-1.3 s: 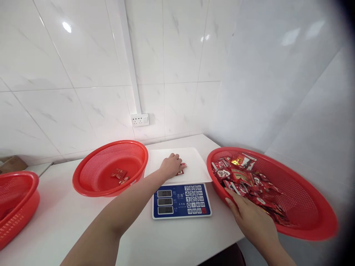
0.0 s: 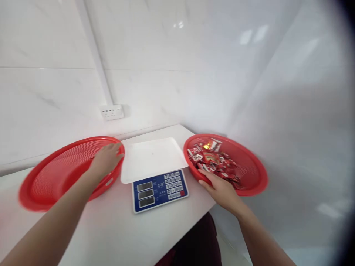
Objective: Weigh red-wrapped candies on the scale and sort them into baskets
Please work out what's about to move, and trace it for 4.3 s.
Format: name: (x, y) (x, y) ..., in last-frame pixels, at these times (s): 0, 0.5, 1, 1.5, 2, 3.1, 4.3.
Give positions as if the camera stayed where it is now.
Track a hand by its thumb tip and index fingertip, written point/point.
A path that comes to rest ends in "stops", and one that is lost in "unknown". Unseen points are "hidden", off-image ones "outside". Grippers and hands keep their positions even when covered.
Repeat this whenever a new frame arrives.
red and white flat candy: (132, 163) (105, 168) stops
large red snack packet: hidden hidden (201, 148) (158, 179) (158, 155) (165, 157) (165, 157)
left hand: (125, 153)/(126, 146) (134, 181)/(133, 172) (144, 187)/(145, 180) (152, 183)/(154, 177) (134, 169)/(130, 159) (136, 183)/(132, 172) (140, 188)/(138, 178)
right hand: (203, 180)/(200, 170) (211, 161)/(209, 147) (202, 144)/(203, 147) (157, 178)/(159, 177) (163, 151)/(162, 147) (202, 173)/(197, 157) (202, 178)/(193, 173)

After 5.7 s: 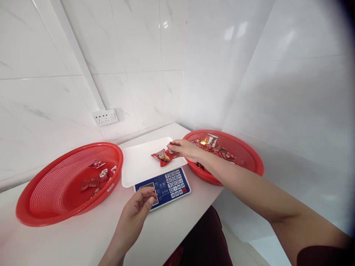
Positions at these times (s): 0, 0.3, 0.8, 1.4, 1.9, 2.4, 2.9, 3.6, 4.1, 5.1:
small red candy with white emblem: (172, 151) (145, 161) stops
red polka-dot candy: hidden hidden hidden hidden hidden hidden hidden (161, 193) (151, 164) (150, 158)
red and black candy: hidden hidden hidden hidden hidden hidden hidden (164, 211) (148, 212) (150, 169)
red polka-dot candy: hidden hidden hidden hidden hidden hidden hidden (160, 221) (140, 218) (141, 225)
left hand: (154, 196)/(154, 190) (135, 207)/(135, 201) (139, 209)/(140, 204) (143, 212)/(144, 206) (149, 212)/(150, 206) (145, 213)/(147, 207) (147, 211)/(148, 205) (162, 201)/(163, 192) (147, 209)/(141, 194) (147, 224)/(135, 194)
right hand: (167, 146)/(168, 148) (178, 149)/(176, 142) (201, 153)/(197, 151) (199, 162)/(196, 159) (194, 165)/(191, 163) unknown

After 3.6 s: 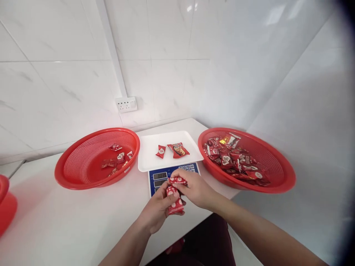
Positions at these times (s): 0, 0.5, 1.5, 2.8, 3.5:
red polka-dot candy: (177, 181) (168, 153) (166, 146) stops
red and black candy: (179, 198) (163, 196) (167, 158) stops
red polka-dot candy: (174, 206) (154, 200) (155, 206) (175, 215) (178, 216)
left hand: (178, 189)/(178, 181) (161, 193)/(156, 179) (160, 206)/(150, 178) (178, 219)/(179, 221) (182, 220)/(182, 222)
right hand: (176, 182)/(173, 181) (168, 165)/(164, 154) (174, 162)/(167, 157) (179, 215)/(182, 217) (184, 215)/(184, 217)

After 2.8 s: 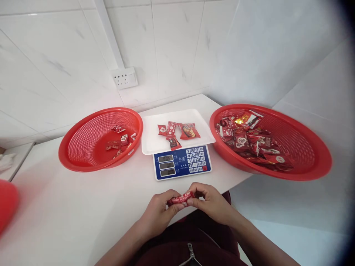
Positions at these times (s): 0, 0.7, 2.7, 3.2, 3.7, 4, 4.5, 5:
small orange-red candy: hidden hidden hidden hidden hidden hidden (192, 132) (178, 137)
right hand: (186, 199)/(188, 201) (191, 201)/(191, 202) (248, 135)/(238, 128) (273, 136)/(267, 126) (273, 141)/(255, 134) unknown

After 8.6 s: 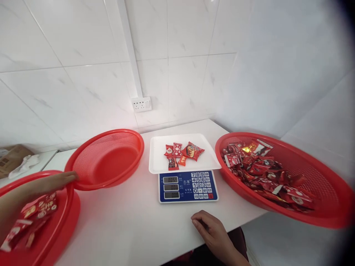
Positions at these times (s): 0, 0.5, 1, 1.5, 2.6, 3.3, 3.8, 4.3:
red plastic basket: (105, 159) (105, 159) (105, 159) (102, 182) (109, 162) stops
red and black candy: (172, 163) (172, 163) (172, 163) (172, 163) (172, 163) (172, 163) (165, 151) hidden

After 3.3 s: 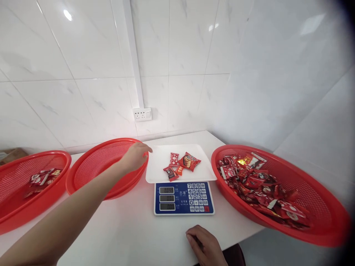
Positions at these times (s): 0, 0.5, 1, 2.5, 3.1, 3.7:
large red snack packet: (190, 162) (190, 162) (190, 162) (190, 162) (160, 144) (122, 170)
red and black candy: (171, 173) (162, 160) hidden hidden hidden hidden
small orange-red candy: (179, 170) (179, 170) (182, 169) (120, 167) stops
left hand: (146, 156)/(154, 155) (157, 164)/(164, 164) (184, 173)/(183, 170) (184, 157)/(176, 155) (164, 150)/(160, 135) (173, 214)/(171, 213)
right hand: (189, 235)/(186, 239) (189, 235)/(187, 239) (189, 235)/(187, 239) (189, 237)/(187, 241) (190, 237)/(187, 240) (243, 186)/(236, 184)

